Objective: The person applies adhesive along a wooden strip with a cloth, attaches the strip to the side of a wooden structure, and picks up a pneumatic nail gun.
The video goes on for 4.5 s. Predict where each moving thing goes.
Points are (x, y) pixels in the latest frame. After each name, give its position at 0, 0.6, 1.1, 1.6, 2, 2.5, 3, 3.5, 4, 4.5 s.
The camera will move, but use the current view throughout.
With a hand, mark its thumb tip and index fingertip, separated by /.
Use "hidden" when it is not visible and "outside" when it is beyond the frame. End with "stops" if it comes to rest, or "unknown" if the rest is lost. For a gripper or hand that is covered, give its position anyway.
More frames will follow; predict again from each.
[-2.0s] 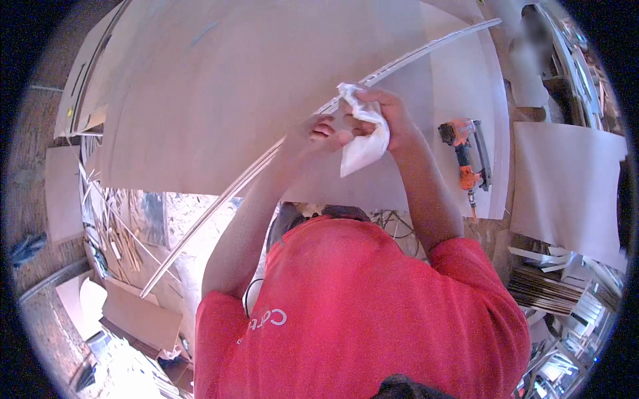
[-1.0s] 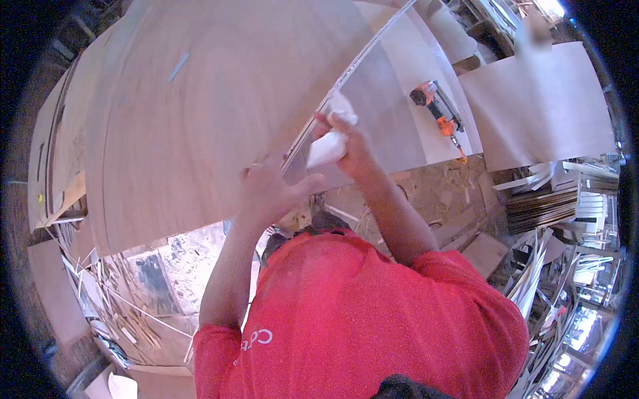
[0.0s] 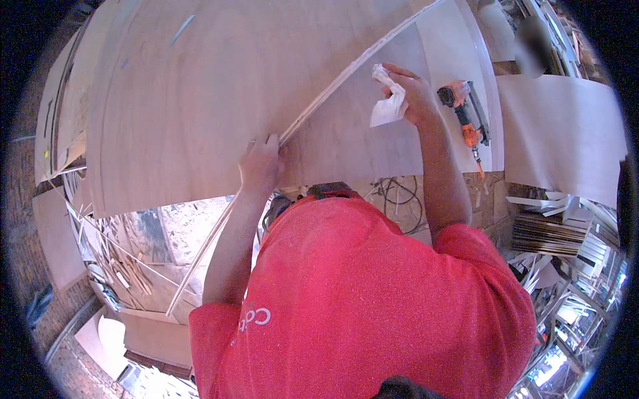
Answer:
white glue cloth: (389, 99) (379, 91) (375, 92) (375, 93) (376, 91) (379, 92) (379, 92) (378, 86) (375, 89) (363, 96)
left hand: (275, 153)/(272, 143) (281, 144)/(279, 137) stops
right hand: (393, 70)/(385, 67) (361, 79)/(363, 68) (351, 78)/(351, 63) (350, 78)/(351, 69) (351, 77)/(355, 74) (356, 77)/(360, 77) (356, 76)/(360, 78) (350, 71)/(357, 68) (346, 75)/(355, 71) (334, 88)/(342, 79)

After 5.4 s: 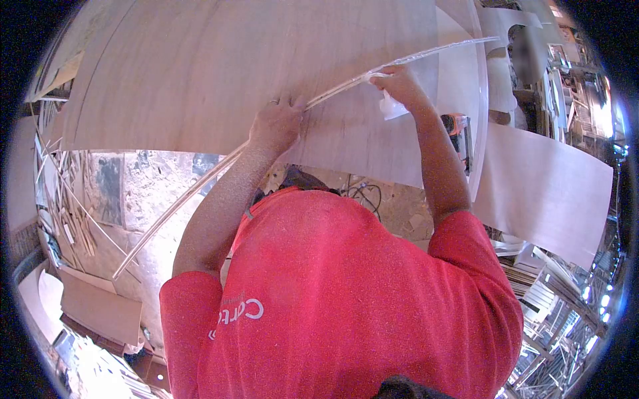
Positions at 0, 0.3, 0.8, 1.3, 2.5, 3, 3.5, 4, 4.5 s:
white glue cloth: (389, 102) (379, 107) (398, 98) (379, 110) (369, 103) (383, 100) (361, 113) (358, 124) (380, 130)
left hand: (296, 117)/(296, 106) (298, 116)/(297, 104) (293, 117)/(296, 107) (295, 117)/(296, 105) (292, 119)/(298, 97) (291, 118)/(295, 101) (299, 118)/(299, 98) (282, 134)/(284, 109) (228, 170)/(220, 163)
right hand: (373, 78)/(380, 84) (362, 83)/(368, 84) (384, 74)/(389, 78) (358, 89)/(364, 83) (351, 82)/(355, 77) (366, 76)/(371, 71) (347, 86)/(353, 84) (350, 100)/(353, 100) (377, 112)/(380, 99)

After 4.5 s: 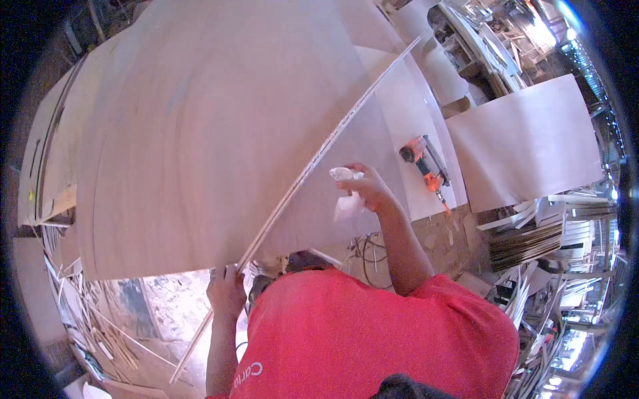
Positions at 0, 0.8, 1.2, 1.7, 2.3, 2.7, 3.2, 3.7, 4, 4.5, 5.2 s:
long wooden strips: (292, 193) (309, 175) (306, 180) (304, 182) (304, 181) (304, 182) (304, 182) (319, 163) (320, 163) (318, 166) (315, 168)
white glue cloth: (348, 198) (361, 161) (355, 163) (355, 160) (361, 151) (358, 154) (345, 172) (367, 141) (360, 162) (359, 157) (358, 165)
left hand: (241, 275)/(233, 272) (284, 217)/(282, 211) (283, 216)/(282, 210) (283, 215)/(282, 209) (282, 216)/(281, 208) (283, 217)/(282, 207) (282, 214)/(281, 203) (291, 211)/(284, 203) stops
right hand: (338, 185)/(338, 171) (344, 148)/(348, 138) (336, 150)/(339, 142) (335, 146)/(338, 139) (341, 134)/(346, 128) (338, 137)/(342, 130) (328, 155)/(331, 148) (384, 127)/(367, 124) (370, 142)/(355, 145) (358, 147)/(349, 146) (365, 146)/(355, 147)

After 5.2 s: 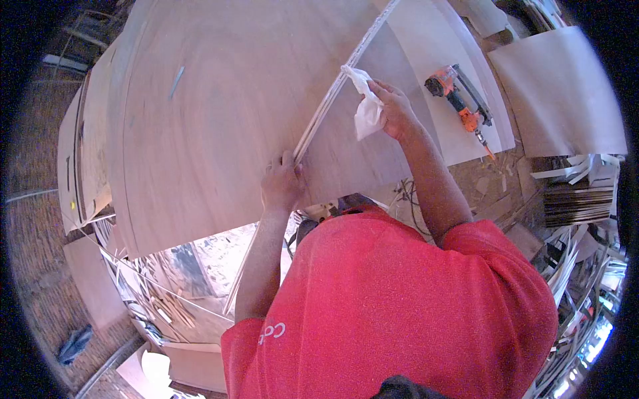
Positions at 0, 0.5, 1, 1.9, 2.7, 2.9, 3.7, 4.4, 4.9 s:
long wooden strips: (319, 114) (318, 117) (316, 121) (313, 124) (312, 124) (312, 125) (310, 127) (310, 126) (308, 133)
white glue cloth: (366, 105) (368, 111) (371, 108) (377, 91) (379, 90) (379, 90) (373, 91) (363, 103) (346, 121)
right hand: (370, 81)/(360, 84) (364, 90)/(352, 85) (357, 90)/(357, 86) (354, 78)/(354, 72) (350, 77)/(353, 72) (350, 76)/(354, 73) (339, 88)/(343, 84) (331, 102)/(337, 96) (313, 121)/(321, 112)

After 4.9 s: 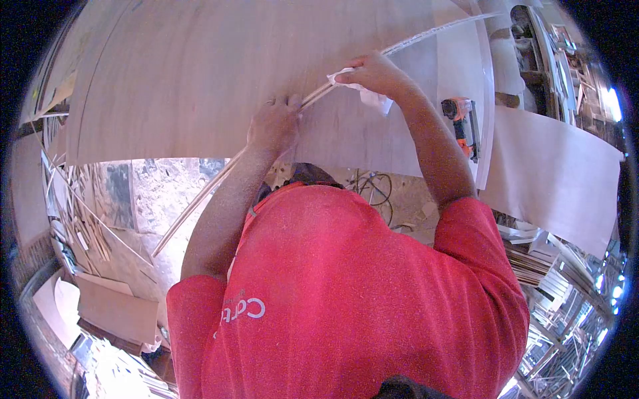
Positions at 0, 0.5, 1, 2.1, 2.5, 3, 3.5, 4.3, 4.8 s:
long wooden strips: (326, 89) (330, 86) (332, 84) (303, 105) (298, 106) (296, 108) (281, 121) (289, 111) (307, 101)
white glue cloth: (369, 96) (379, 93) (397, 85) (361, 120) (358, 117) (343, 125) (317, 136) (292, 157) (312, 160)
left hand: (297, 113)/(292, 104) (297, 114)/(293, 105) (296, 114)/(292, 100) (220, 184)/(216, 173) (221, 182)/(216, 172) (222, 182)/(217, 172) (221, 182)/(217, 169) (220, 182)/(217, 171) (212, 204)/(197, 172)
right hand: (339, 80)/(347, 75) (346, 76)/(355, 68) (373, 61)/(379, 60) (334, 92)/(345, 87) (331, 90)/(342, 87) (314, 101)/(327, 97) (288, 118)/(302, 112) (266, 136)/(281, 125) (287, 134)/(302, 127)

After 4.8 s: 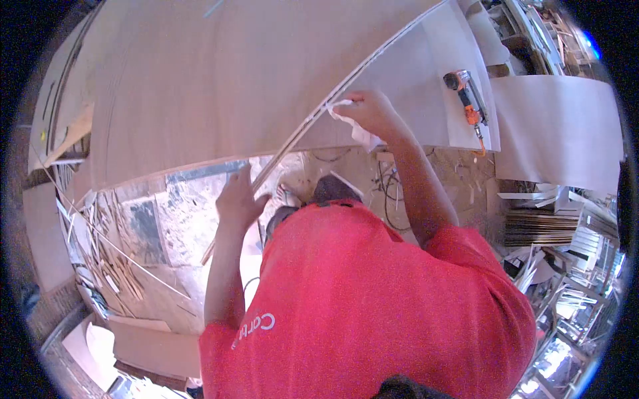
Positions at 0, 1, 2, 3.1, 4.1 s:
long wooden strips: (341, 87) (362, 72) (287, 156) (347, 95) (312, 123)
white glue cloth: (359, 132) (454, 179) (403, 210) (340, 147) (306, 183)
left hand: (267, 194)/(248, 166) (248, 215)/(254, 221) (224, 224)/(244, 236) (236, 237)/(236, 226) (231, 246)/(225, 229)
right hand: (336, 111)/(344, 107) (456, 157)/(455, 157) (401, 185)/(401, 179) (314, 134)/(322, 124) (273, 176)/(283, 160)

